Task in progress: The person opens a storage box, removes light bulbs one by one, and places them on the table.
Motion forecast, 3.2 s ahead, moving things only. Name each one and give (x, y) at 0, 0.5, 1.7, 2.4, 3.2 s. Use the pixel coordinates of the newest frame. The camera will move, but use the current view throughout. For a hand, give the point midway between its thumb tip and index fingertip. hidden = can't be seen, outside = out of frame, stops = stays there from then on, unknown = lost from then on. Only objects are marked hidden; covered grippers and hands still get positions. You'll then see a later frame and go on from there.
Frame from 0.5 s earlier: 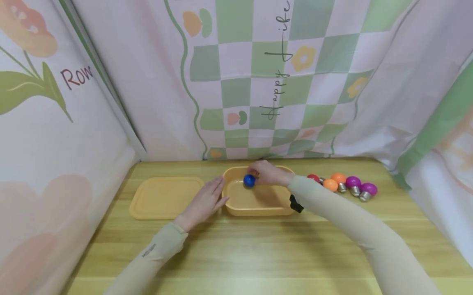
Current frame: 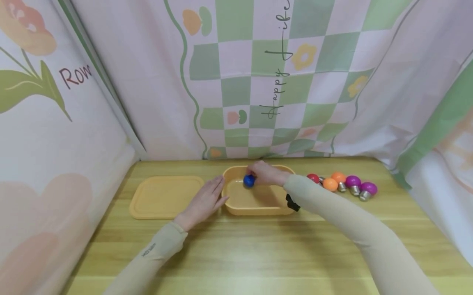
blue light bulb: (250, 180) (249, 183) (274, 173) (310, 171) (318, 190)
right hand: (262, 179) (262, 185) (285, 175) (320, 172) (327, 191)

